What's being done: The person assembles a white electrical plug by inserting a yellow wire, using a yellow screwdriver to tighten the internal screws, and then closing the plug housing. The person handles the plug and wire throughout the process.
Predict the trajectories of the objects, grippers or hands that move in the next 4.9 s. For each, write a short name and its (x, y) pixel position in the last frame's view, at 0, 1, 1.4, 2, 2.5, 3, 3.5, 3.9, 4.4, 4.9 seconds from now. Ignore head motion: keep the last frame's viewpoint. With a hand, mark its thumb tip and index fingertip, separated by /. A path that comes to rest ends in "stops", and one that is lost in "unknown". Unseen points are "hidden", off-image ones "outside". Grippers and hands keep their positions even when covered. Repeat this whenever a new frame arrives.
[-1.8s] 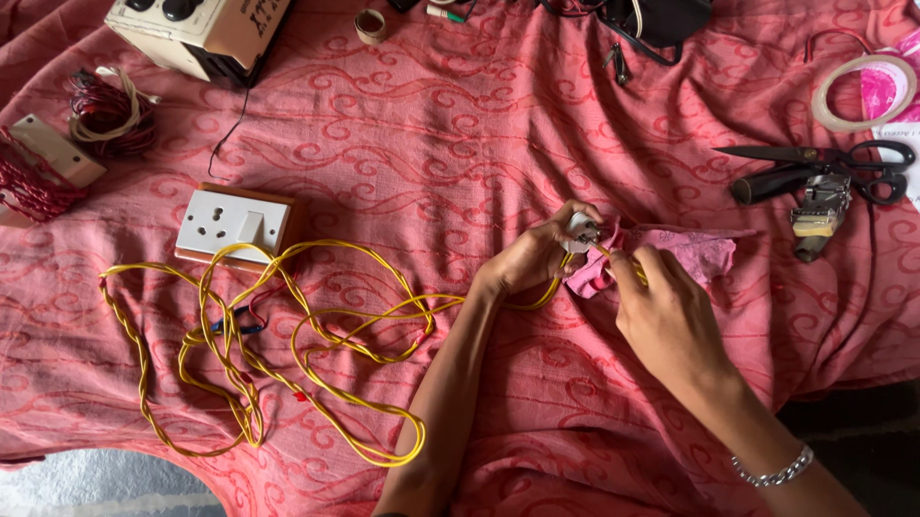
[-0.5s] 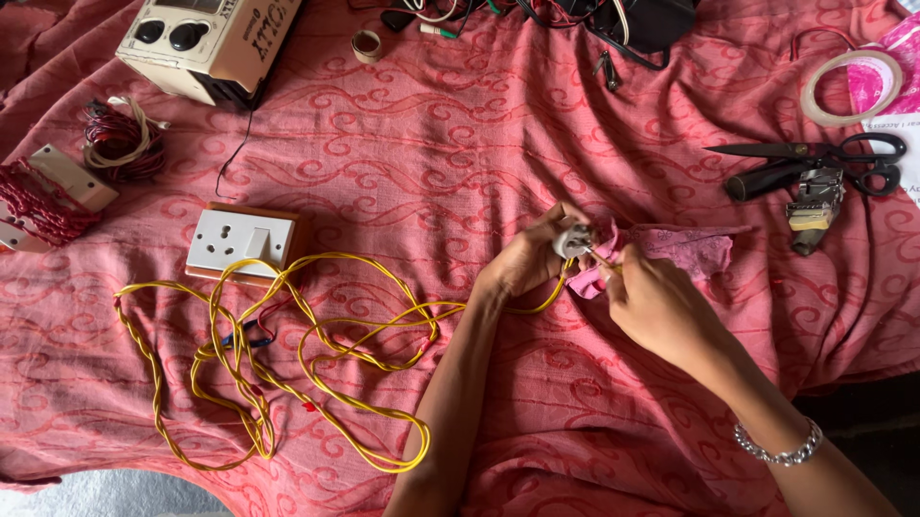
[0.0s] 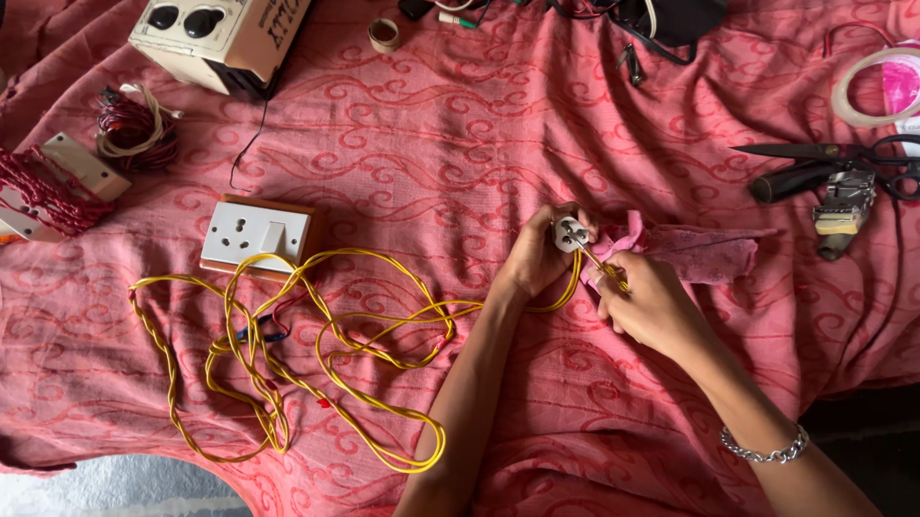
yellow screwdriver: (607, 270) (591, 256) (582, 245) (590, 265) (588, 257) (580, 253) (585, 247) (593, 251) (614, 263) (615, 255)
right hand: (600, 282)/(598, 279) (597, 280)/(599, 274) (598, 280)/(602, 264) (591, 284)/(586, 282) (586, 260)/(587, 274) (595, 273)/(600, 273) (614, 266)/(602, 229) (618, 268)/(605, 242) (612, 271)/(615, 260) (608, 260)/(619, 238)

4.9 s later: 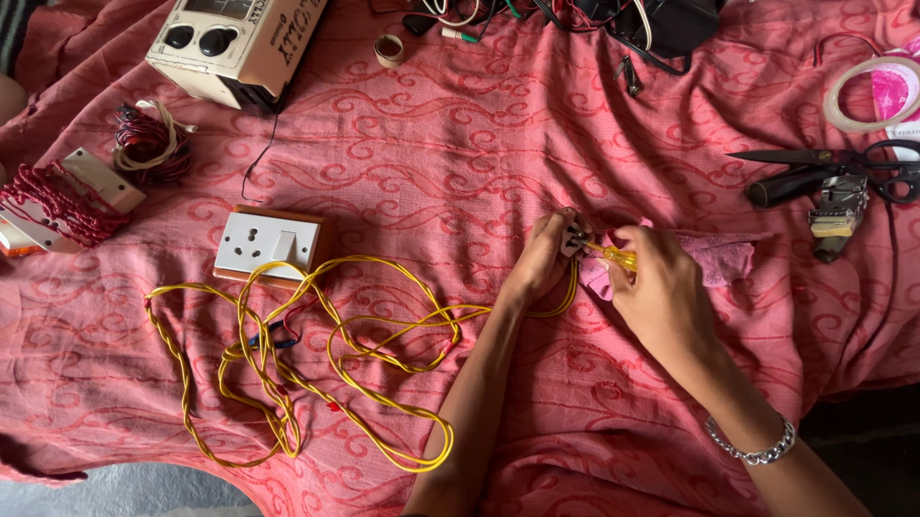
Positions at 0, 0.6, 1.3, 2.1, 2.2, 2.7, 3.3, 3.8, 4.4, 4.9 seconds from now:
yellow screwdriver: (615, 256) (629, 255) (633, 253) (636, 250) (637, 249) (630, 256) (635, 250) (635, 254) (642, 252) (664, 239)
right hand: (609, 261)/(619, 239) (622, 253)/(628, 235) (629, 252)/(633, 233) (630, 252)/(644, 241) (632, 251)/(643, 241) (631, 262)/(631, 258) (632, 249)/(644, 232) (627, 254)/(636, 232) (631, 245)/(638, 229) (663, 231)/(674, 225)

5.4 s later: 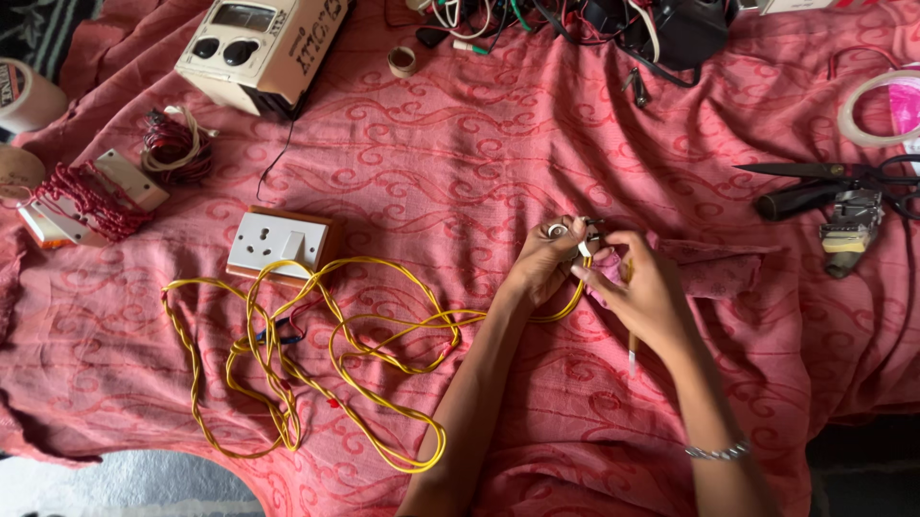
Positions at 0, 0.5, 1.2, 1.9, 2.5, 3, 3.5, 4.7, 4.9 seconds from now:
white plug base with metal pins: (588, 241) (584, 229) (564, 215) (564, 215) (564, 215) (564, 215) (564, 215) (560, 214) (578, 214)
white plug cover: (558, 233) (548, 245) (501, 252) (489, 247) (495, 244) (497, 239) (506, 248) hidden hidden
yellow screwdriver: (630, 304) (636, 291) (652, 278) (647, 298) stops
pink rag: (690, 273) (690, 273) (690, 273) (624, 279) (482, 309) (500, 284) (517, 290) (590, 323) (597, 315)
left hand: (577, 216)/(587, 226) (547, 216)/(575, 217) (481, 216)/(523, 208) (480, 214)/(522, 207) (494, 230)/(508, 215) (497, 219)/(515, 212) (503, 220)/(524, 216) (490, 224)/(487, 214) (504, 234)/(499, 206)
right hand: (595, 267)/(608, 246) (601, 242)/(609, 230) (620, 255)/(646, 232) (697, 270)/(707, 259) (555, 257)/(569, 242) (569, 242)/(564, 216) (541, 237)/(525, 226) (557, 238)/(584, 226) (570, 235)/(577, 238)

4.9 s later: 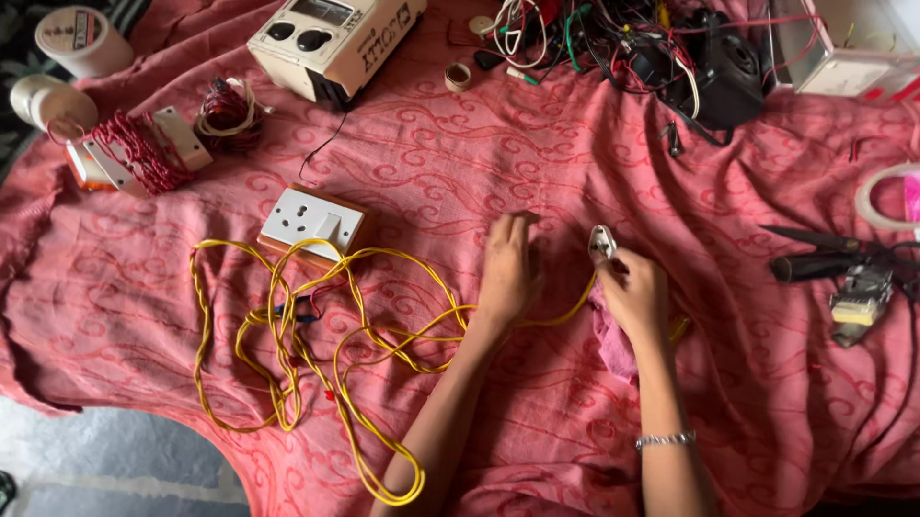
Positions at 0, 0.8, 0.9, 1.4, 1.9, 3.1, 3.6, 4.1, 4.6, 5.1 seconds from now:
white plug base with metal pins: (602, 244) (584, 258) (582, 257) (588, 263) (587, 259) (585, 258) (582, 261) (588, 265) (581, 267) (621, 260)
pink rag: (614, 337) (602, 333) (602, 333) (602, 333) (596, 298) (571, 273) (600, 293) (614, 298) (586, 302) (586, 302)
left hand: (534, 247)/(536, 219) (573, 270)/(578, 235) (574, 269)/(576, 237) (578, 276)/(584, 246) (578, 277)/(582, 250) (576, 275)/(579, 248) (575, 275)/(580, 242) (567, 280)/(583, 243) (576, 281)/(585, 253) (504, 255)/(492, 226)
right hand: (596, 259)/(601, 265) (584, 280)/(582, 280) (593, 283)/(595, 273) (598, 276)/(600, 259) (593, 268)/(597, 257) (583, 274)/(572, 261) (614, 276)/(608, 263) (638, 272)/(628, 261) (577, 288)/(583, 255) (631, 281)/(607, 251)

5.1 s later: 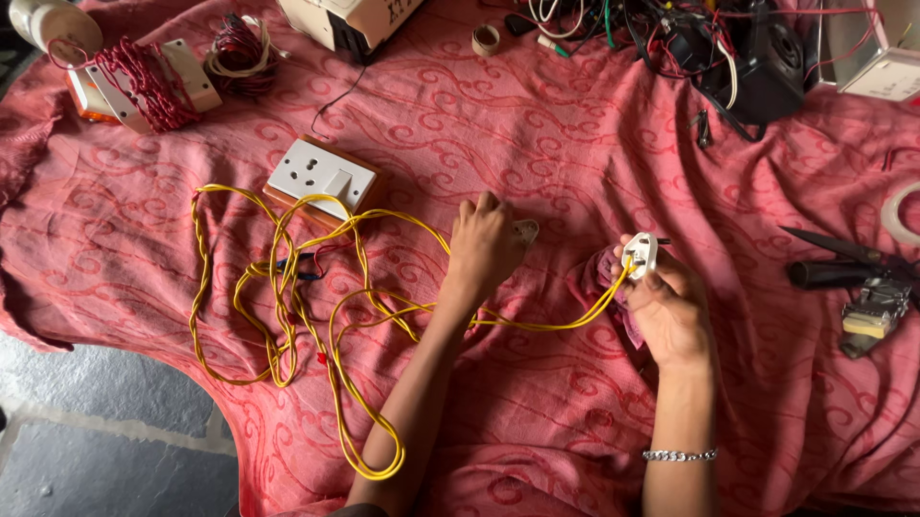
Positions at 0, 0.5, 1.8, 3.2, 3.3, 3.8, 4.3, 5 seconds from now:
white plug cover: (525, 231) (562, 228) (605, 250) (605, 243) stops
left hand: (520, 236)/(512, 204) (565, 237)/(565, 229) (603, 271)/(615, 227) (606, 270)/(617, 220) (609, 270)/(619, 218) stops
right hand: (654, 279)/(630, 245) (669, 268)/(630, 241) (631, 269)/(634, 261) (628, 264)/(634, 249) (632, 263)/(638, 249) (630, 263)/(636, 247) (632, 258)/(635, 250) (638, 263)/(639, 251)

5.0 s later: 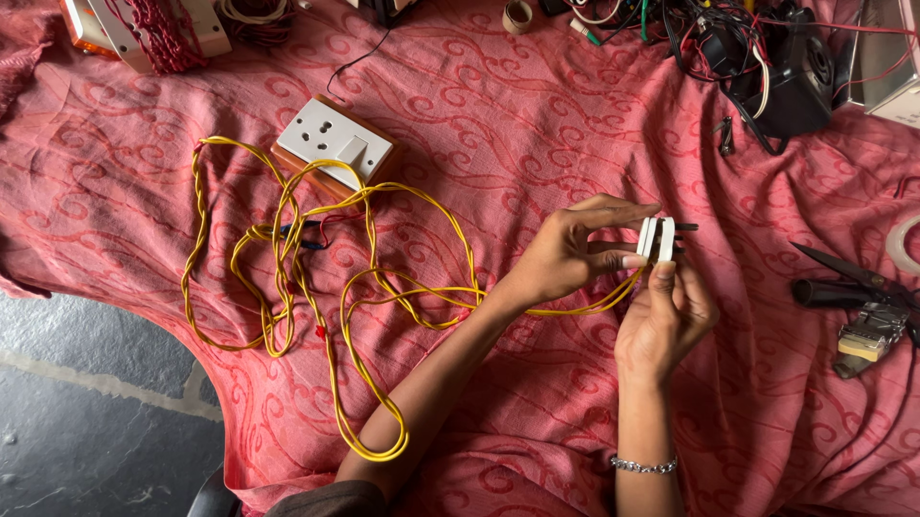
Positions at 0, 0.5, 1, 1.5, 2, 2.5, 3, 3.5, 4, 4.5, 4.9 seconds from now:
white plug base with metal pins: (667, 240) (660, 240) (647, 239) (645, 240) (660, 248) (676, 263) (675, 260) (677, 264) (688, 269) (686, 267) (669, 259)
white plug cover: (647, 237) (644, 239) (636, 237) (633, 232) (652, 239) (668, 257) (668, 252) (665, 259) (673, 260) (667, 259) (655, 253)
left hand: (637, 263)/(654, 210) (638, 264)/(655, 211) (633, 264)/(648, 210) (640, 253)/(657, 216) (645, 270)/(663, 225) (652, 282)/(693, 232) (641, 292)/(694, 230) (658, 287)/(687, 231) (666, 299)/(683, 236) (668, 299)/(669, 234) (631, 280)/(659, 229)
right hand: (665, 264)/(666, 253) (654, 264)/(660, 248) (644, 265)/(653, 248) (642, 263)/(665, 257) (659, 269)/(687, 253) (672, 280)/(706, 263) (676, 280)/(707, 263) (672, 282)/(708, 264) (673, 295)/(691, 263) (675, 292)/(678, 265) (654, 282)/(671, 256)

